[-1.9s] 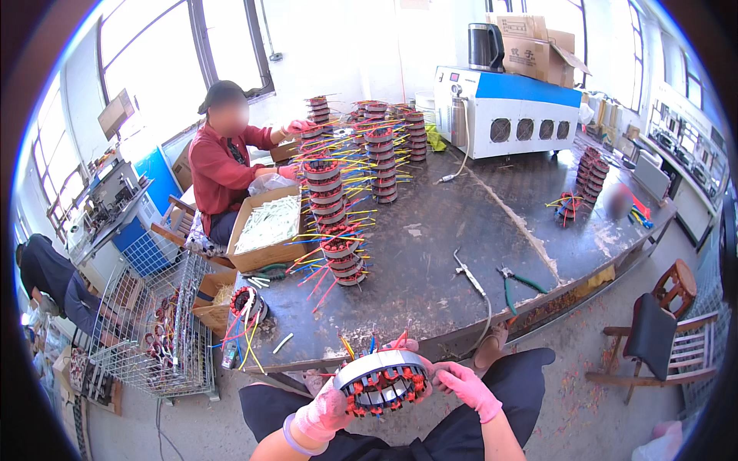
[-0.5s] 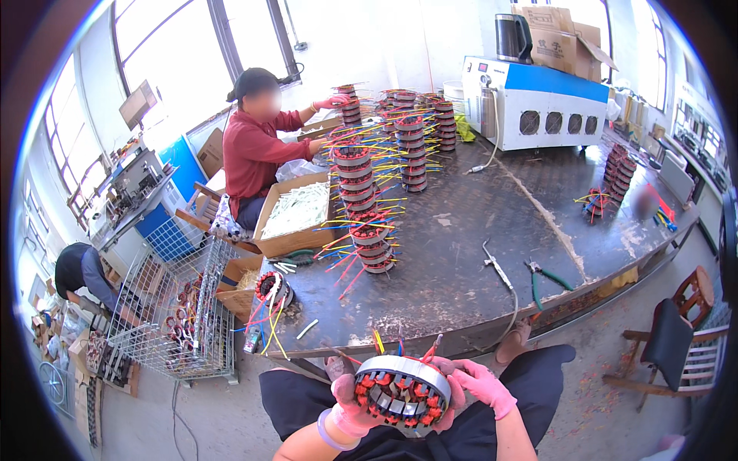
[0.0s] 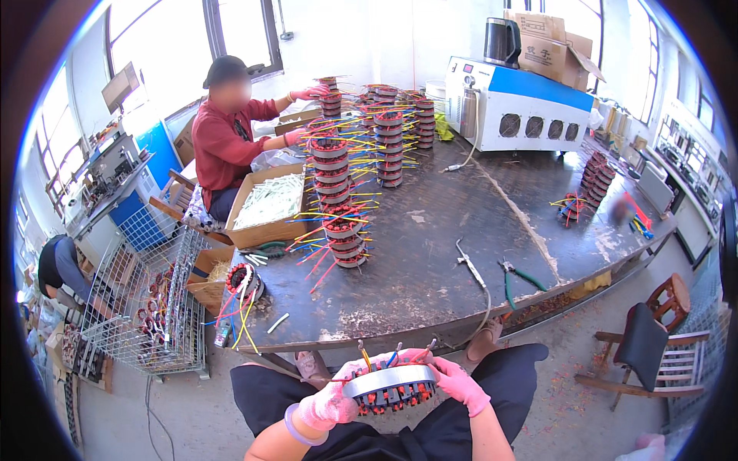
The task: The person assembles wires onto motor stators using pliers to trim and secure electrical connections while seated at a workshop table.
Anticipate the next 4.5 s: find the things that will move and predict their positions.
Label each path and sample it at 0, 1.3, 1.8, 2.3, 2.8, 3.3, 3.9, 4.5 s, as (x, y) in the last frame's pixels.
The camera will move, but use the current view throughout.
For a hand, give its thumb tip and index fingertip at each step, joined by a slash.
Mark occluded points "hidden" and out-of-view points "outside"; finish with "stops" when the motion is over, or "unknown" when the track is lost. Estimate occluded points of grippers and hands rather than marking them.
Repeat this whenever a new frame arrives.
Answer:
motor stator with red coils and colored leads: (390, 388) (409, 392) (408, 389) (394, 321) (432, 263) stops
motor stator with red coils and colored leads: (242, 279) (242, 279) (242, 279) (242, 279) (242, 279) (242, 279) (239, 275) (335, 307)
green-handled cutting pliers: (517, 279) (517, 279) (517, 279) (517, 279) (517, 279) (517, 279) (515, 278) (464, 326)
left hand: (336, 408)/(413, 352) (338, 387)/(398, 364) (340, 385)/(399, 363) (404, 347)/(390, 292) (441, 284)/(427, 241) (305, 262)/(298, 245) (232, 270)/(221, 269) (343, 312)/(337, 289)
right hand: (423, 370)/(420, 362) (428, 371)/(421, 364) (426, 373)/(419, 365) (418, 377)/(416, 372) (429, 386)/(429, 375) (481, 355)/(486, 339) (510, 289)/(532, 269) (465, 336)/(448, 335)

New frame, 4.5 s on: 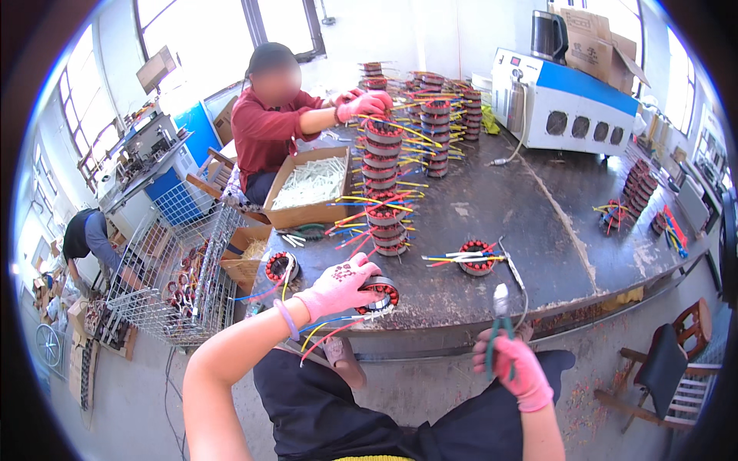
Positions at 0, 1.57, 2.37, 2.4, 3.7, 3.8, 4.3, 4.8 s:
motor stator with red coils and colored leads: (374, 295) (393, 308) (389, 310) (388, 311) (377, 307) (379, 305) (386, 315) (391, 316)
green-handled cutting pliers: (502, 328) (402, 356) (393, 362) (394, 362) (527, 296) (548, 277) stops
left hand: (381, 301)/(376, 277) (404, 303)/(404, 292) (400, 309)/(403, 295) (399, 309)/(402, 295) (387, 288)/(387, 287) (388, 290)/(384, 285) (393, 301)/(394, 296) (396, 301)/(395, 297)
right hand: (500, 338)/(484, 335) (409, 349)/(384, 364) (409, 351)/(375, 363) (409, 352)/(376, 364) (522, 306)/(531, 295) (540, 288)/(558, 277) (398, 333)/(400, 319) (408, 337)/(413, 326)

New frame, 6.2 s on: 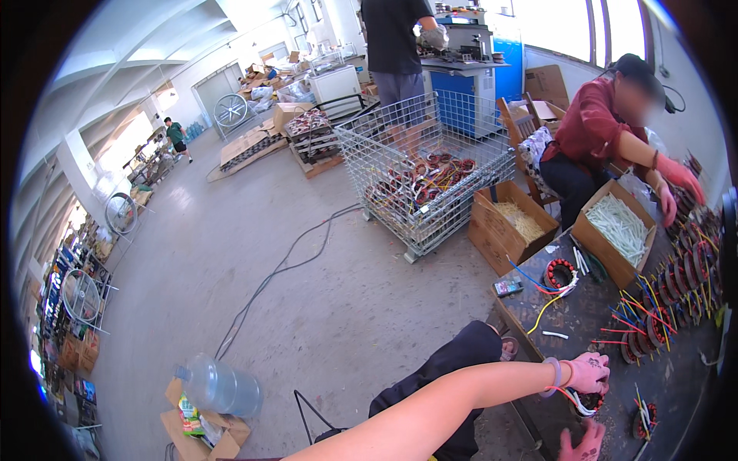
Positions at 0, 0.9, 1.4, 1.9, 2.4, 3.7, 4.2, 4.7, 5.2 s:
short white insulating sleeves: hidden hidden (601, 387) (571, 342) (558, 327) stops
left hand: (601, 391)/(600, 383) (583, 401)/(588, 391) (591, 387)/(588, 389) (559, 343)/(560, 338) (549, 330)/(547, 322) (548, 395)/(557, 400) (593, 391)/(608, 391) (589, 390)/(605, 391) (591, 383)/(609, 382)
right hand: (567, 431)/(584, 421) (563, 427)/(575, 419) (561, 427)/(576, 418) (560, 427)/(575, 418) (561, 428)/(575, 420) (568, 425)/(578, 417) (577, 421)/(588, 408) (604, 401)/(605, 392) (616, 388)/(616, 381)

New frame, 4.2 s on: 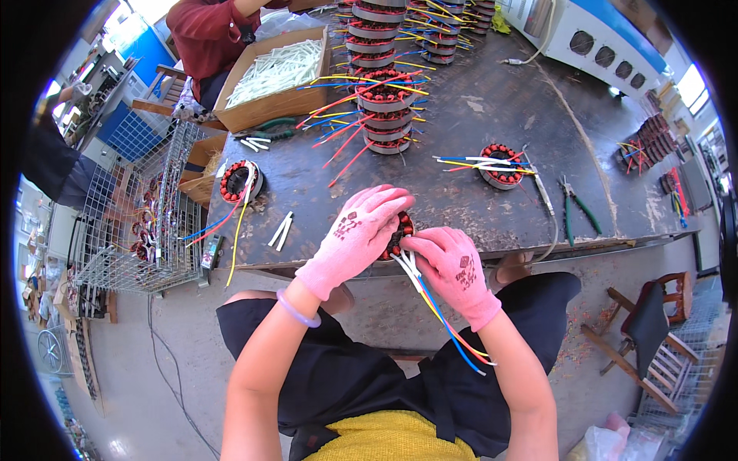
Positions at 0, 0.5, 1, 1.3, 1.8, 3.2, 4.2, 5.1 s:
motor stator with red coils and colored leads: (390, 235) (390, 237) (388, 237) (384, 236) (387, 236) (392, 237) (371, 266) (373, 273)
left hand: (392, 223)/(408, 204) (389, 224)/(410, 204) (380, 219)/(397, 198) (390, 238)/(405, 201) (386, 238)/(397, 221) (382, 269)/(418, 214) (370, 314)/(406, 237) (353, 319)/(409, 245)
right hand: (417, 260)/(408, 241) (414, 219)/(406, 208) (407, 197)/(402, 188) (412, 202)/(396, 203) (412, 246)/(410, 228) (428, 239)/(437, 249) (401, 242)/(398, 214) (405, 234)/(399, 212)

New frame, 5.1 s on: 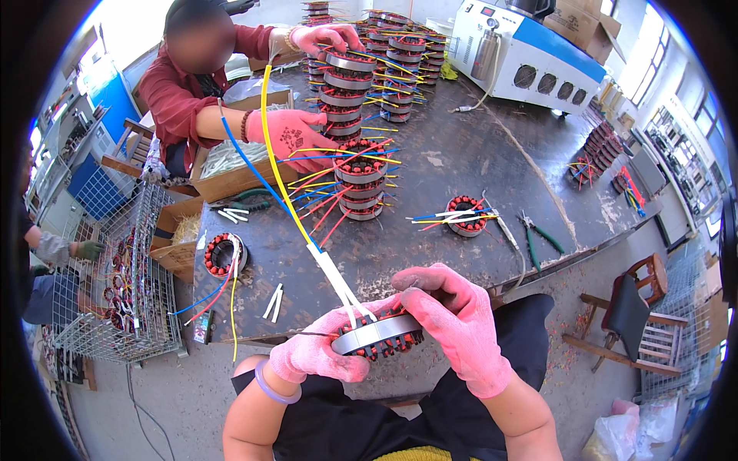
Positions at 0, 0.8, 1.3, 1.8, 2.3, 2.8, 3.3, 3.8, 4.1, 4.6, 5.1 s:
motor stator with red coils and colored leads: (378, 333) (366, 334) (377, 326) (381, 327) (385, 327) (389, 329) (349, 297) (342, 277) (353, 273) stops
left hand: (366, 375)/(401, 302) (277, 341)/(431, 290) (294, 325)/(400, 286) (294, 322)/(399, 285) (303, 322)/(404, 286) (308, 325)/(412, 289) (262, 311)/(397, 232) (259, 253)/(382, 217) (270, 255)/(360, 220) (267, 252)/(365, 222) (258, 261)/(364, 218)
right hand: (406, 296)/(395, 277) (465, 297)/(436, 229) (482, 340)/(423, 222) (489, 342)/(428, 224) (485, 342)/(435, 226) (491, 343)/(441, 224) (425, 246)/(416, 179) (399, 225)/(380, 176) (376, 228)/(365, 174) (383, 216)/(373, 172) (384, 232)/(368, 173)

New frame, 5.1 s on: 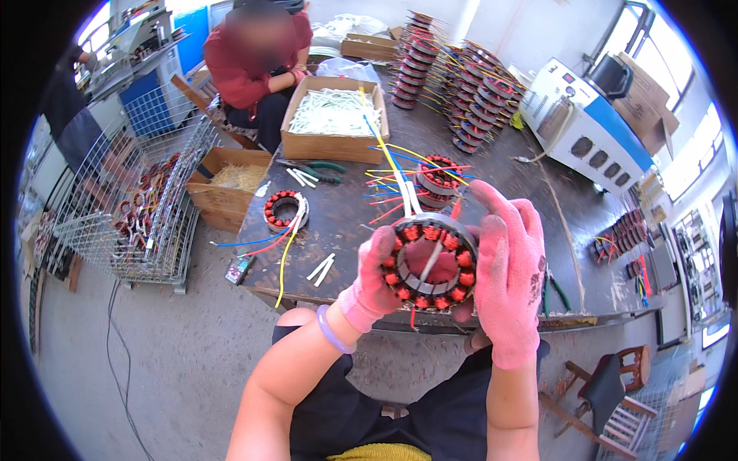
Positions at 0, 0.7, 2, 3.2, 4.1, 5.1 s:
motor stator with red coils and colored leads: (429, 262) (413, 276) (404, 283) (403, 282) (410, 283) (413, 285)
left hand: (361, 223)/(447, 221) (418, 303)/(432, 245) (389, 318)/(421, 257) (392, 315)/(420, 256) (402, 313)/(429, 256) (401, 313)/(432, 260)
right hand: (480, 233)/(480, 189) (513, 317)/(513, 300) (531, 286)/(513, 299) (532, 289)/(511, 285) (540, 293)/(519, 286) (515, 296)/(498, 291)

